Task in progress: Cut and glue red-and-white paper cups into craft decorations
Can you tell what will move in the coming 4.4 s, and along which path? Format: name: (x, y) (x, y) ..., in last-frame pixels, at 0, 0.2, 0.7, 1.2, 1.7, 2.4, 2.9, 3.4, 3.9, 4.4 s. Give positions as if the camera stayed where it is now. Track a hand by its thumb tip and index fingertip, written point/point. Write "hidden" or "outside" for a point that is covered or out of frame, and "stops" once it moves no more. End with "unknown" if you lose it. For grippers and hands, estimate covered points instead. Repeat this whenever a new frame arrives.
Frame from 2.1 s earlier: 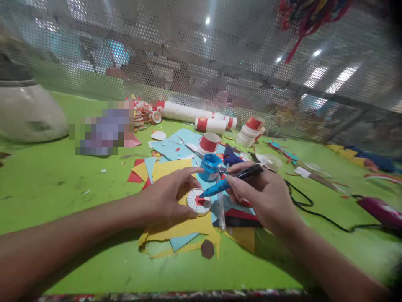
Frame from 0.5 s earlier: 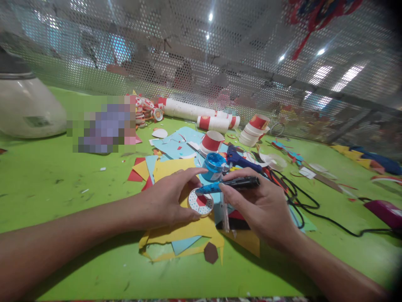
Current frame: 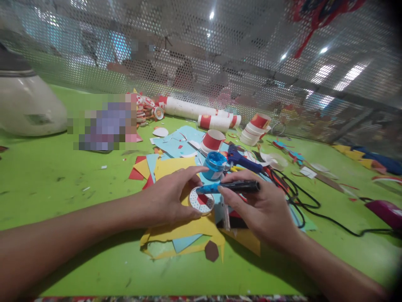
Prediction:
black marker with blue paint-covered end: (227, 187) (226, 193) (228, 189) (230, 185) (281, 152) (236, 153) (257, 140) (251, 149) (253, 147) (277, 145)
right hand: (221, 191)/(222, 188) (219, 196)/(218, 190) (222, 193)/(223, 188) (225, 188)/(227, 184) (283, 146)/(285, 145) (231, 148)/(229, 153) (258, 133)/(255, 141) (257, 139)/(255, 149) (263, 136)/(258, 147) (294, 127)/(287, 144)

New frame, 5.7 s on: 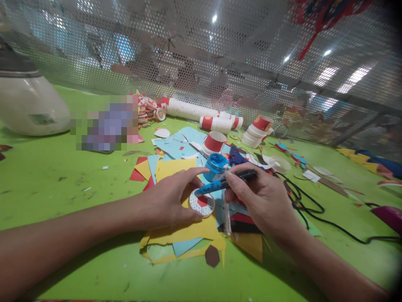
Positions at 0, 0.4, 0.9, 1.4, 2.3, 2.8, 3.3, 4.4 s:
right hand: (227, 175)/(226, 180) (226, 178)/(226, 183) (230, 173)/(231, 181) (227, 175)/(228, 181) (234, 173)/(234, 183) (229, 175)/(232, 184) (227, 175)/(229, 184) (230, 173)/(232, 183)

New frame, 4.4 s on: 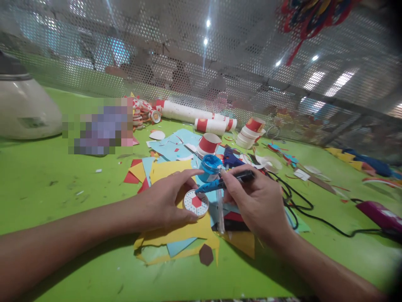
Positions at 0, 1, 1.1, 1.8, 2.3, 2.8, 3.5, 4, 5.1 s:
right hand: (222, 173)/(225, 183) (218, 180)/(223, 187) (218, 180)/(222, 186) (222, 176)/(224, 184) (220, 177)/(223, 184) (220, 178)/(223, 187) (231, 172)/(233, 184) (222, 177)/(224, 185) (219, 179)/(224, 186)

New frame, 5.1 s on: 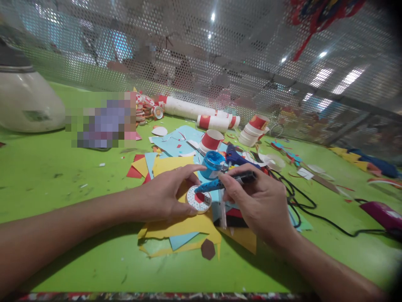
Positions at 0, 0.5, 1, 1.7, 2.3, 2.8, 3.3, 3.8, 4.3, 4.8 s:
black marker with blue paint-covered end: (225, 183) (227, 182) (223, 182) (223, 183) (236, 179) (227, 183) (225, 183) (225, 183) (232, 180) (227, 181)
right hand: (222, 175)/(227, 182) (227, 173)/(228, 183) (223, 176)/(226, 183) (219, 177)/(223, 183) (237, 166)/(238, 179) (227, 173)/(228, 181) (223, 174)/(226, 181) (221, 174)/(226, 181) (229, 170)/(233, 179) (225, 173)/(228, 181)

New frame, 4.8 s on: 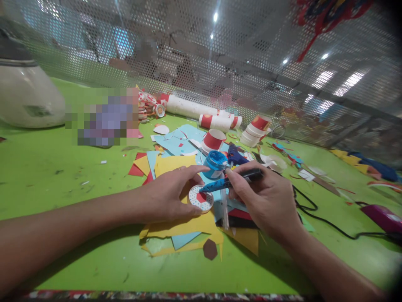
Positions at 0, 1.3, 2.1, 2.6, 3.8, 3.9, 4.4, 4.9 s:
black marker with blue paint-covered end: (231, 181) (258, 168) (251, 165) (235, 177) (228, 179) (228, 179) (227, 181) (232, 179)
right hand: (229, 173)/(231, 181) (262, 153)/(261, 165) (260, 159)/(259, 159) (234, 172)/(233, 176) (226, 176)/(226, 177) (225, 176)/(225, 178) (221, 180)/(223, 181) (229, 174)/(231, 180)

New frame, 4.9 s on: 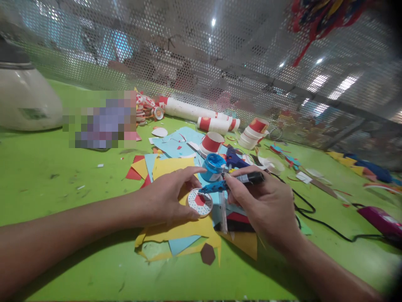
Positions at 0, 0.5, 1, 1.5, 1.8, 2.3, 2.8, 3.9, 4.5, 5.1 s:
black marker with blue paint-covered end: (231, 183) (229, 183) (228, 184) (227, 185) (240, 183) (229, 185) (228, 184) (234, 185) (229, 186) (227, 190)
right hand: (227, 178)/(229, 184) (226, 178)/(228, 183) (223, 180)/(226, 184) (220, 182)/(225, 186) (235, 178)/(238, 184) (226, 181)/(229, 185) (223, 181)/(226, 183) (230, 180)/(233, 185) (224, 182)/(227, 185) (221, 185)/(227, 191)

